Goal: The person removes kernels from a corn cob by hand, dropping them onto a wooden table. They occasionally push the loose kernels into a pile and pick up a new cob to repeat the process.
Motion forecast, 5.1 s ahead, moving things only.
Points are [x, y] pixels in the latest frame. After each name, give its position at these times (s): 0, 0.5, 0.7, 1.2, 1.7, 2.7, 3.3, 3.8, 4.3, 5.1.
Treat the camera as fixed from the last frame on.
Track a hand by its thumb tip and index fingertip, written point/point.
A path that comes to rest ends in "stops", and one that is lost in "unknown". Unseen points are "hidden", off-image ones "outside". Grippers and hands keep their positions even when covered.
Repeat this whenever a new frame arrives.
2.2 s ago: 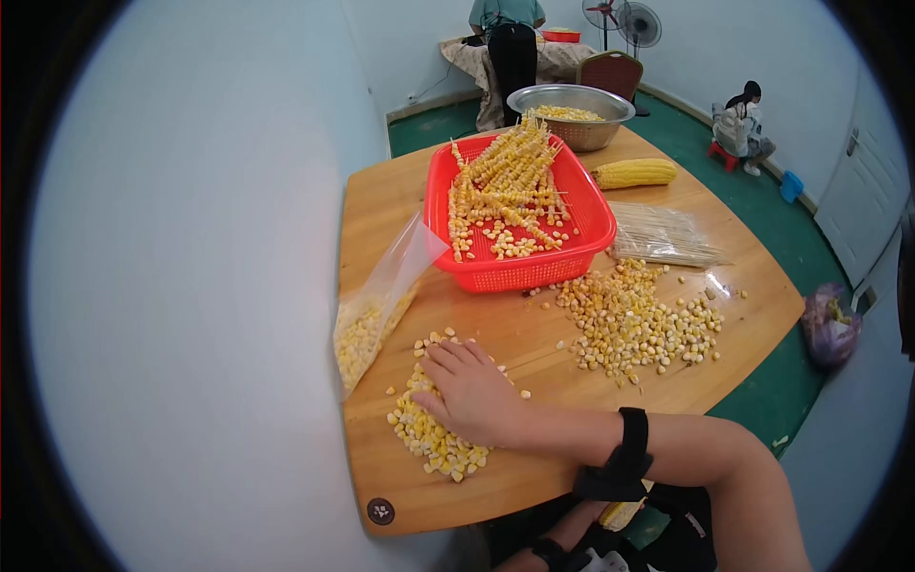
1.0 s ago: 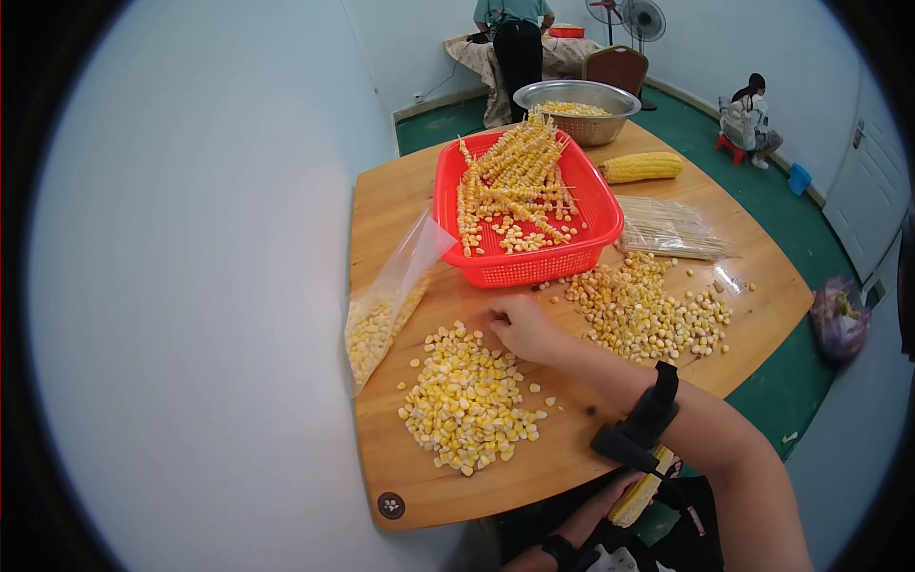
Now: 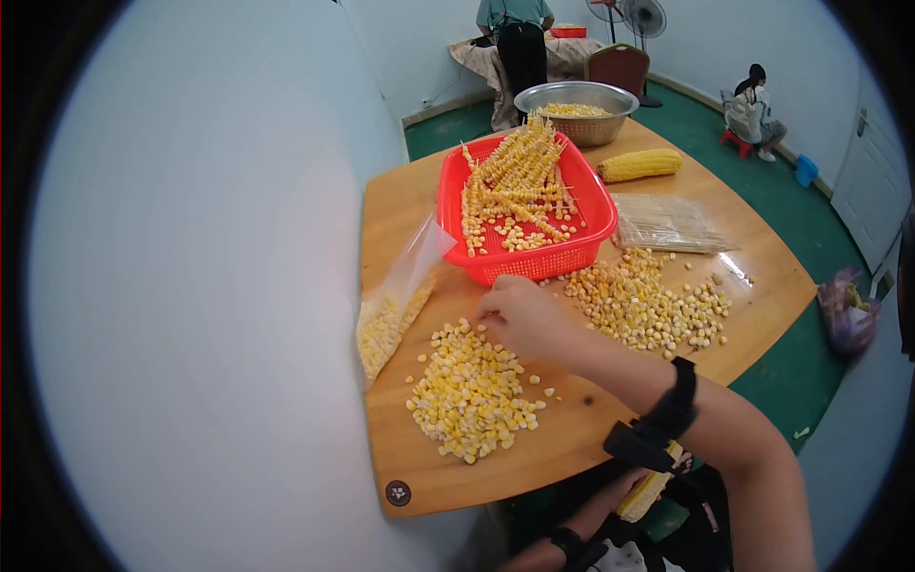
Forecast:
partly shelled corn cob: hidden hidden hidden hidden hidden [643, 492] [672, 482] [714, 468] [675, 482] [672, 479]
right hand: [490, 320]/[485, 319] [464, 332]/[464, 327] [463, 329]/[463, 323] [479, 321]/[471, 322] [487, 333]/[478, 332] [574, 358]/[568, 353] [693, 398]/[688, 391] [754, 458]/[738, 461] [700, 512]/[690, 504] [691, 520]/[690, 504]

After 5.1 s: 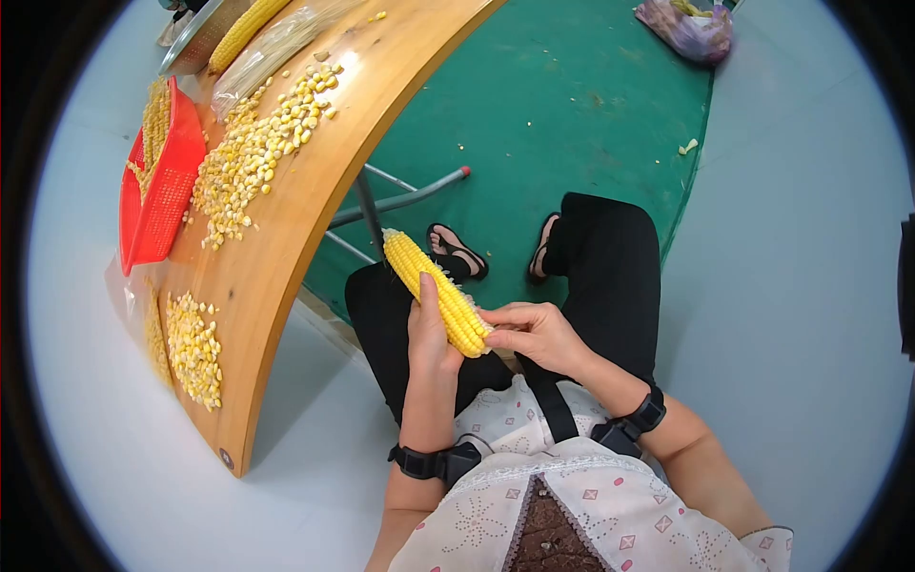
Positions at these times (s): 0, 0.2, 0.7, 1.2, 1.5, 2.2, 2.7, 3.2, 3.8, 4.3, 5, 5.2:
small handful of corn kernels: hidden hidden [505, 321] hidden hidden hidden [511, 340] [508, 332] [504, 337] stops
left hand: [417, 277]/[444, 279] [418, 274]/[448, 276] [422, 275]/[442, 280] [426, 275]/[450, 281] [422, 276]/[445, 282] [432, 277]/[446, 278] [438, 280]/[443, 281] [437, 279]/[442, 283] [425, 279]/[438, 280] stops
right hand: [491, 337]/[480, 314] [494, 333]/[483, 314] [506, 307]/[494, 315] [491, 336]/[483, 318] [493, 331]/[480, 322] [487, 343]/[483, 330] [501, 323]/[489, 327] [482, 347]/[486, 334] [479, 340]/[476, 335] [488, 322]/[481, 331] [476, 345]/[478, 338] [480, 342]/[477, 337]

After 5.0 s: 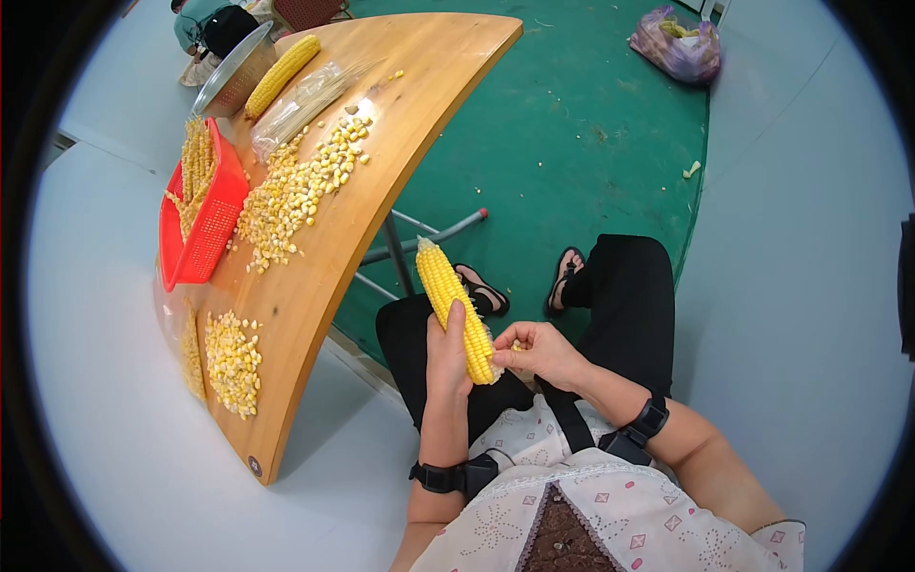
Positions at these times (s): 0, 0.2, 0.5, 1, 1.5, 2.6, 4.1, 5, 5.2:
partly shelled corn cob: [457, 312] [458, 311] [459, 308] [464, 308] [461, 309] [463, 312] [470, 308] [467, 296] [470, 296]
small handful of corn kernels: [516, 346] [515, 349] [513, 352] [517, 346] [497, 354] [517, 346] [518, 352] [515, 322] [517, 323]
left hand: [452, 299]/[463, 307] [452, 300]/[462, 307] [459, 301]/[460, 304] [464, 302]/[466, 305] [459, 303]/[463, 306] [455, 302]/[470, 307] [469, 304]/[472, 306] [463, 285]/[475, 291] [461, 283]/[475, 290]

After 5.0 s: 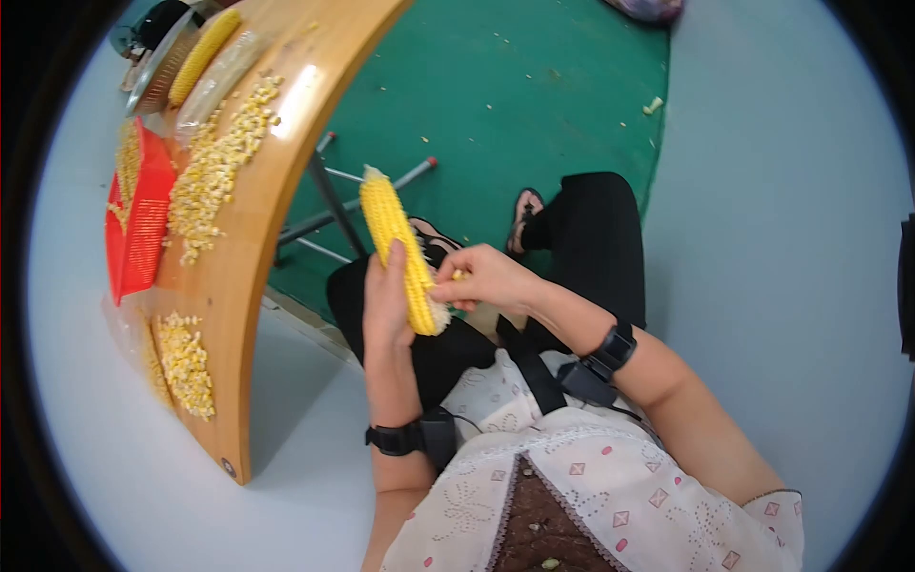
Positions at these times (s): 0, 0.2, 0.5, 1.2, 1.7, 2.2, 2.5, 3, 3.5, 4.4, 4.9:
partly shelled corn cob: [402, 252] [406, 251] [401, 247] [400, 256] [363, 276] [381, 313] [378, 310] [344, 276] [353, 251] [346, 236] [348, 240]
small handful of corn kernels: [459, 275] [462, 276] [458, 272] [465, 289] [349, 259] [161, 325] hidden hidden hidden hidden hidden
left hand: [394, 240]/[412, 245] [393, 238]/[412, 244] [391, 234]/[408, 238] [382, 246]/[408, 248] [350, 263]/[370, 265] [349, 287]/[370, 280] [347, 285]/[369, 275] [330, 259]/[344, 260] [341, 238]/[359, 242] [339, 223]/[344, 224] [319, 227]/[348, 220]
right hand: [432, 297]/[441, 296] [436, 295]/[441, 294] [438, 285]/[439, 287] [441, 267]/[447, 282] [325, 238]/[322, 250] [139, 303]/[151, 323] [143, 346]/[154, 346] [364, 369]/[379, 344] [371, 400]/[377, 398] [363, 398]/[366, 409] [368, 406]/[358, 402]

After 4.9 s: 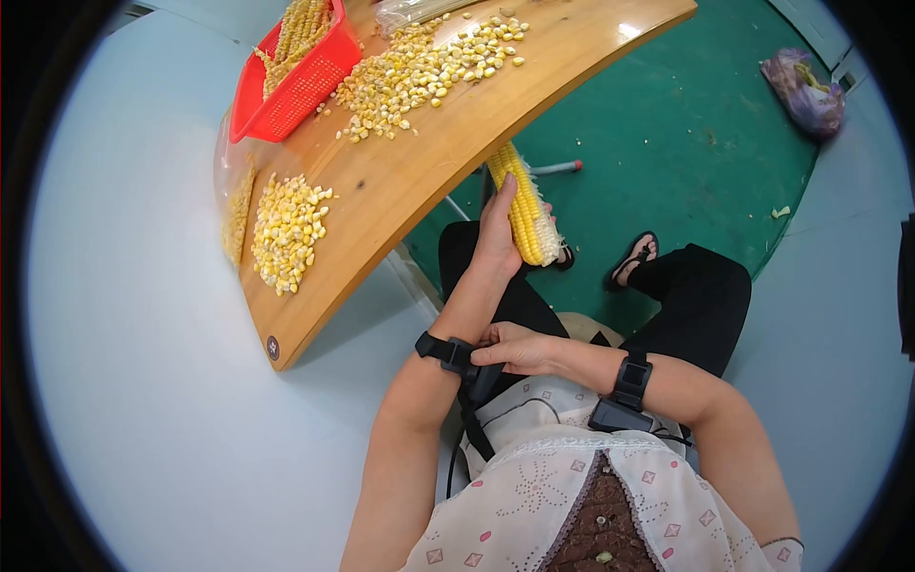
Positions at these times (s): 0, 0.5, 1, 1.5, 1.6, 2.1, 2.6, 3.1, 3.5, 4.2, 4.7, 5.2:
partly shelled corn cob: [525, 202] [514, 205] [526, 208] [531, 239] [538, 241] [545, 237] [557, 242] [561, 242] [570, 240] [569, 252] [557, 254] [570, 263]
left hand: [508, 177]/[529, 184] [517, 190]/[512, 190] [526, 196]/[528, 199] [531, 229]/[534, 233] [533, 228]/[540, 234] [538, 230]/[551, 228] [553, 235]/[560, 234] [560, 231]/[570, 236] [585, 240]/[566, 233] [577, 273]/[562, 246] [565, 273]/[551, 240] [577, 284]/[569, 254]
right hand: [471, 359]/[454, 349] [471, 370]/[461, 355] [477, 385]/[464, 364] [590, 271]/[577, 274] [614, 249]/[604, 253] [588, 259]/[576, 269] [570, 287]/[574, 259] [578, 282]/[574, 262] [592, 272]/[578, 264] [461, 370]/[483, 343] [473, 373]/[467, 350] [447, 339]/[449, 334]

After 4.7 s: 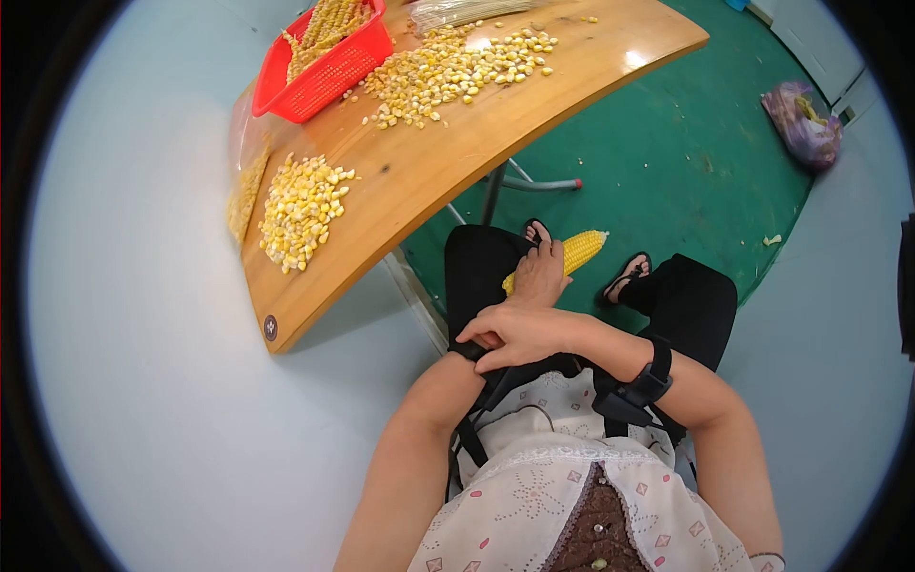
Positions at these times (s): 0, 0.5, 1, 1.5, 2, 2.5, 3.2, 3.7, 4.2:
partly shelled corn cob: [560, 260] [573, 269] [593, 292] [618, 322] [601, 318] [577, 311] [530, 238] [522, 241] [509, 245]
left hand: [567, 280]/[556, 246] [578, 290]/[573, 261] [595, 304]/[600, 280] [613, 343]/[610, 319] [597, 339]/[601, 308] [573, 329]/[579, 301] [547, 244]/[517, 226] [531, 223]/[527, 234] [520, 235]/[508, 237]
right hand: [480, 364]/[473, 342] [455, 330]/[455, 326] [441, 334]/[443, 330] [454, 343]/[452, 338] [465, 362]/[461, 357] [477, 359]/[470, 350] [478, 367]/[474, 360] [478, 380]/[470, 369] [486, 372]/[479, 354]

